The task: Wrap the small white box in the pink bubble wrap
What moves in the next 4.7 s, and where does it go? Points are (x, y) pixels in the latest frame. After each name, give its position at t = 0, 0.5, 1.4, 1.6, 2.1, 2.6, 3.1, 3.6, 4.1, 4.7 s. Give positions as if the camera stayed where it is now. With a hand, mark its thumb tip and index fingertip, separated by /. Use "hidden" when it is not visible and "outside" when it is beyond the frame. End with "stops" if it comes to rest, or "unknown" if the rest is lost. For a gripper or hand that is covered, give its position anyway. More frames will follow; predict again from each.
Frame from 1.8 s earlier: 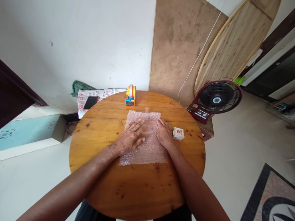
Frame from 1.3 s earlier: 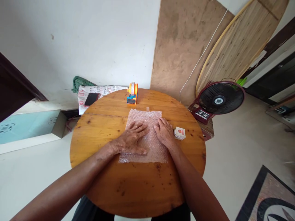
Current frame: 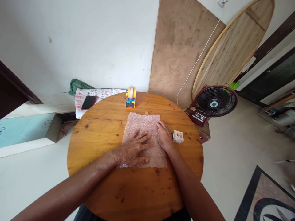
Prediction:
pink bubble wrap sheet: (144, 140) (144, 140) (140, 140) (142, 140) (141, 142) (140, 141) stops
small white box with red logo: (178, 137) (178, 137) (133, 144) (148, 133) (148, 137) (144, 139) stops
left hand: (148, 162)/(156, 145) (147, 163)/(155, 146) (148, 161)/(152, 145) (147, 165)/(155, 146) (137, 139)/(142, 137) (134, 135)/(139, 136) (134, 135)/(140, 135) (134, 135)/(140, 136) (135, 135)/(140, 136) (136, 139)/(144, 129)
right hand: (160, 130)/(157, 123) (161, 133)/(156, 123) (129, 145)/(128, 136) (146, 132)/(143, 130) (146, 143)/(146, 135) (148, 146)/(145, 134) (147, 144)/(145, 132) (147, 145)/(145, 134) (147, 145)/(144, 135) (147, 146)/(144, 131)

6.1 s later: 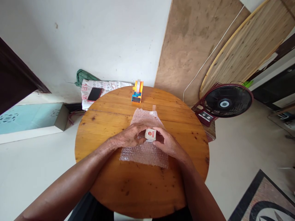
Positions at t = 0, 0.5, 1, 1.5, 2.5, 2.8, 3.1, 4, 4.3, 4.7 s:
pink bubble wrap sheet: (145, 139) (147, 137) (147, 136) (150, 129) (150, 129) stops
small white box with red logo: (151, 135) (150, 135) (151, 135) (154, 136) (153, 138) (153, 138) (153, 138) (153, 138) (151, 141) (150, 142)
left hand: (144, 140)/(154, 129) (144, 136)/(150, 122) (138, 166)/(146, 158) (146, 141)/(145, 143) (150, 132)/(148, 134) (151, 134)/(149, 137) (151, 134)/(149, 138) (151, 135)/(149, 139) (150, 135)/(148, 138) (151, 134)/(148, 136)
right hand: (155, 142)/(151, 129) (155, 142)/(152, 127) (156, 141)/(154, 127) (162, 137)/(158, 126) (158, 134)/(157, 135) (158, 135)/(158, 137) (158, 136)/(158, 138) (161, 133)/(161, 133) (155, 138)/(153, 141) (152, 139)/(150, 142)

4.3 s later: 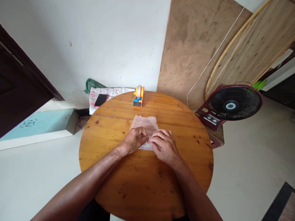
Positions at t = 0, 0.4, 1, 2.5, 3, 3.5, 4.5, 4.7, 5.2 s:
pink bubble wrap sheet: (147, 133) (146, 133) (144, 134) (148, 132) (151, 133) (151, 132) (153, 134) (155, 135) (155, 136)
left hand: (148, 137)/(146, 140) (149, 137)/(146, 139) (140, 140)/(135, 140) (146, 139)/(139, 139) (149, 141)/(147, 141) (150, 143)/(150, 145) (149, 144)/(155, 138) (149, 144)/(154, 141) (149, 145)/(153, 142)
right hand: (152, 141)/(150, 143) (150, 142)/(148, 145) (151, 142)/(150, 145) (154, 145)/(145, 142) (154, 144)/(151, 143) (154, 142)/(153, 138) (155, 134)/(155, 135) (149, 128)/(152, 131) (147, 119)/(148, 122)

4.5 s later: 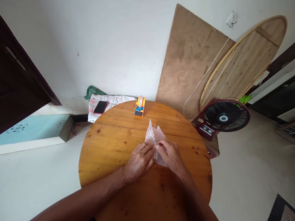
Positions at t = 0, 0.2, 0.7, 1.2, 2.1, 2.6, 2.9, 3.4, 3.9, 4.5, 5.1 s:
right hand: (157, 145)/(157, 146) (151, 138)/(154, 141) (149, 129)/(150, 132) (150, 129)/(152, 131) (163, 151)/(164, 155) (162, 152)/(164, 156) (161, 152)/(164, 156) (161, 149)/(163, 146) (155, 145)/(156, 138) (160, 150)/(161, 138) (159, 155)/(157, 139)

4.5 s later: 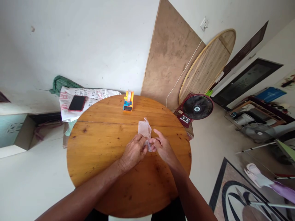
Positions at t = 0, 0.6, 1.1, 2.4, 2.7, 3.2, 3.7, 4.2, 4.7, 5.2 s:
pink bubble wrap sheet: (146, 134) (145, 134) (145, 133) (145, 134) (145, 133) (145, 134) (145, 132) (146, 131) (146, 140) (147, 144)
left hand: (145, 146)/(149, 142) (149, 144)/(147, 138) (146, 144)/(147, 143) (146, 144)/(151, 141) (146, 144)/(151, 138) (145, 144)/(149, 142) (146, 144)/(149, 142) (145, 144)/(148, 140) (143, 142)/(140, 128) (142, 144)/(144, 138)
right hand: (153, 140)/(153, 130) (153, 145)/(150, 131) (154, 139)/(148, 132) (145, 126)/(146, 128) (144, 127)/(145, 129) (143, 127)/(145, 129) (145, 125)/(144, 123) (146, 127)/(145, 124) (148, 139)/(151, 140) (151, 147)/(146, 145)

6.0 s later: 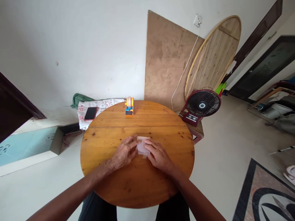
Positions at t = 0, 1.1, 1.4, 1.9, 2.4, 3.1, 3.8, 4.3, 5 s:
pink bubble wrap sheet: (143, 147) (144, 135) (144, 136) (145, 137) (145, 138) (145, 140) (142, 138) (143, 136) (142, 139)
left hand: (136, 149)/(142, 141) (144, 128)/(145, 135) (147, 133)/(150, 131) (147, 137)/(150, 132) (147, 137)/(149, 136) (148, 138)/(149, 135) (144, 132)/(145, 132) stops
right hand: (150, 153)/(142, 147) (146, 137)/(144, 130) (146, 137)/(144, 131) (147, 138)/(144, 132) (148, 136)/(146, 134) (150, 135)/(147, 135) (148, 140)/(143, 134) (151, 136)/(152, 126) (146, 143)/(144, 135)

